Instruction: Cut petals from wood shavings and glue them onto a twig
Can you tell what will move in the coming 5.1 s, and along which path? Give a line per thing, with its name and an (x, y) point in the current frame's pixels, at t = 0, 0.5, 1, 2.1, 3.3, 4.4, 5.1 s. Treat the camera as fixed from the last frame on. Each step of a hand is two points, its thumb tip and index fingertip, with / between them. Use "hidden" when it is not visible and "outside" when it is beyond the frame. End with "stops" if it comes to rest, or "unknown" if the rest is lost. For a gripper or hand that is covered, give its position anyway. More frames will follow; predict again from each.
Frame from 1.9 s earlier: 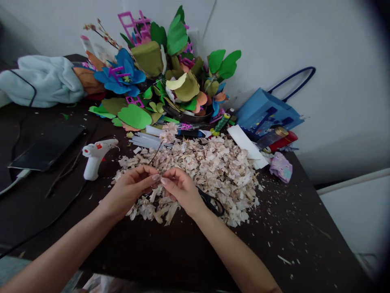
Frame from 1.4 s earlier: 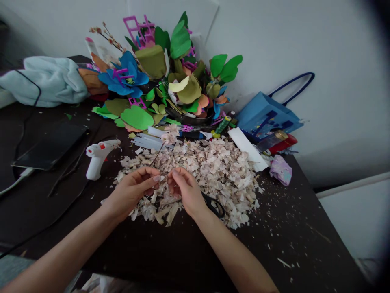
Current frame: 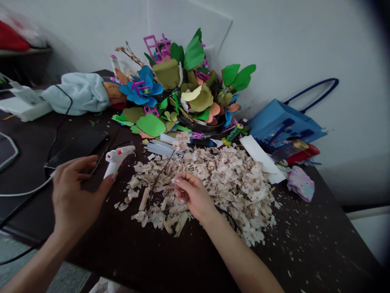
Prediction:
white hot glue gun: (116, 158) (119, 161) (119, 168) (124, 171) (127, 173) (128, 176) (113, 162)
small wood-shaving petal: (174, 181) (172, 173) (166, 158) (166, 159) (168, 161) (167, 163) (172, 166)
left hand: (115, 174)/(101, 162) (126, 176)/(123, 166) (123, 189)/(126, 179) (127, 190)/(130, 176) (126, 191)/(132, 178) (125, 193)/(132, 178) (116, 179)/(118, 171)
right hand: (176, 179)/(178, 183) (172, 172)/(176, 177) (165, 156)/(168, 161) (167, 159)/(170, 163) (168, 161)/(171, 165) (169, 162)/(171, 166) (172, 165)/(174, 169)

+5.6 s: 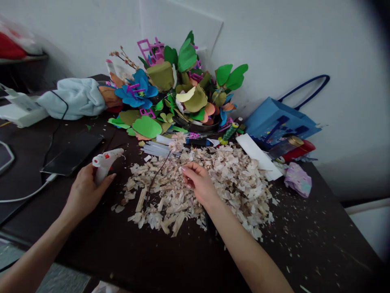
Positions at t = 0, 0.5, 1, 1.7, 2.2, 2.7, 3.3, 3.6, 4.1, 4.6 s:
twig with wood-shaving blossoms: (166, 160) (166, 160) (168, 156) (171, 156) (177, 162) (177, 172) (176, 177) (184, 172) (183, 159) (183, 159)
small wood-shaving petal: (182, 168) (189, 169) (191, 167) (197, 164) (206, 161) (197, 166) (204, 163) (197, 170) (194, 159) (188, 159)
left hand: (115, 174)/(104, 172) (162, 158)/(161, 154) (174, 154)/(169, 152) (178, 155)/(174, 153) (183, 164)/(180, 162) (183, 182)/(183, 181) (182, 177)/(178, 174) (185, 168)/(180, 166) (185, 162)/(178, 162) (185, 163)/(179, 163)
right hand: (181, 168)/(185, 173) (191, 169)/(193, 173) (193, 168)/(194, 171) (200, 164)/(201, 168) (207, 160)/(207, 164) (200, 166)/(199, 173) (207, 165)/(205, 169) (200, 170)/(202, 174) (197, 159)/(198, 165) (191, 158)/(192, 166)

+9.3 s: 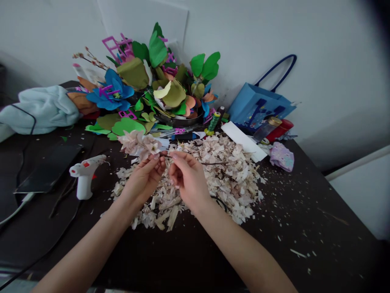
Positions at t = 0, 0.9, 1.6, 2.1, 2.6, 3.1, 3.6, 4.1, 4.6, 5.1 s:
twig with wood-shaving blossoms: (166, 156) (167, 159) (169, 173) (171, 172) (170, 175) (171, 176) (168, 177) (164, 177) (162, 177) (161, 178)
left hand: (160, 159)/(159, 156) (152, 156)/(157, 148) (162, 169)/(161, 165) (168, 172)/(166, 168) (164, 170)/(164, 166) (165, 168)/(165, 164) (166, 161)/(164, 165) (164, 160)/(161, 165) (160, 161)/(157, 164) (161, 161)/(157, 165)
right hand: (173, 155)/(172, 158) (179, 183)/(178, 189) (183, 173)/(179, 176) (172, 167)/(173, 175) (170, 178)/(178, 187) (170, 183)/(173, 191) (166, 185)/(172, 193) (162, 184)/(169, 192) (159, 184)/(165, 193) (158, 184)/(164, 193)

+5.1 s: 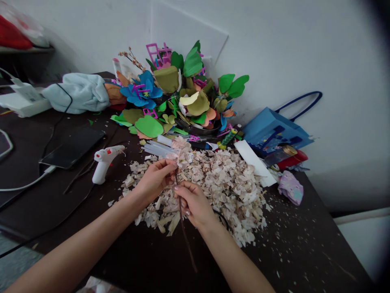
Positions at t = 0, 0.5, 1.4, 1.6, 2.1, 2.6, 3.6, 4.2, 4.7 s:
twig with wood-shaving blossoms: (177, 181) (175, 178) (177, 176) (178, 174) (177, 174) (177, 175) (184, 174) stops
left hand: (181, 165)/(176, 167) (179, 165)/(174, 167) (178, 168)/(174, 167) (178, 169)/(173, 168) (176, 169)/(171, 168) (177, 171)/(172, 169) (173, 166)/(173, 167) (158, 164)/(154, 162) (179, 177)/(181, 169)
right hand: (174, 187)/(177, 197) (179, 180)/(180, 186) (185, 178)/(175, 167) (184, 177)/(174, 167) (183, 177)/(173, 166) (182, 177)/(174, 166) (183, 181)/(185, 191) (183, 178)/(187, 189) (181, 180)/(184, 190)

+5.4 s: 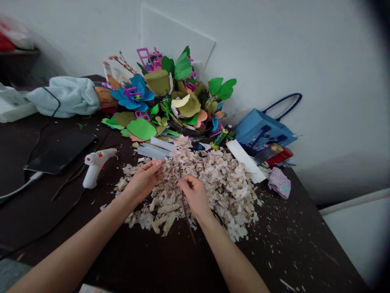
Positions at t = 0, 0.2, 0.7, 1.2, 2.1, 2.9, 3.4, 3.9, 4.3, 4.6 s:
twig with wood-shaving blossoms: (181, 174) (182, 174) (211, 161) (204, 164) (175, 163) (159, 157) (157, 157) (157, 157) (155, 158) (152, 159)
left hand: (163, 163)/(160, 165) (158, 158)/(155, 161) (140, 149)/(141, 151) (150, 162)/(147, 166) (150, 165)/(151, 155) (152, 165)/(149, 170) (154, 173)/(153, 175) (153, 175)/(152, 176) (152, 174)/(150, 175) (152, 172)/(149, 174)
right hand: (179, 179)/(182, 190) (179, 179)/(183, 189) (208, 166)/(207, 175) (202, 169)/(202, 179) (173, 169)/(176, 178) (154, 161)/(158, 167) (151, 160)/(155, 167) (151, 161)/(155, 167) (153, 161)/(154, 166) (160, 171)/(159, 173)

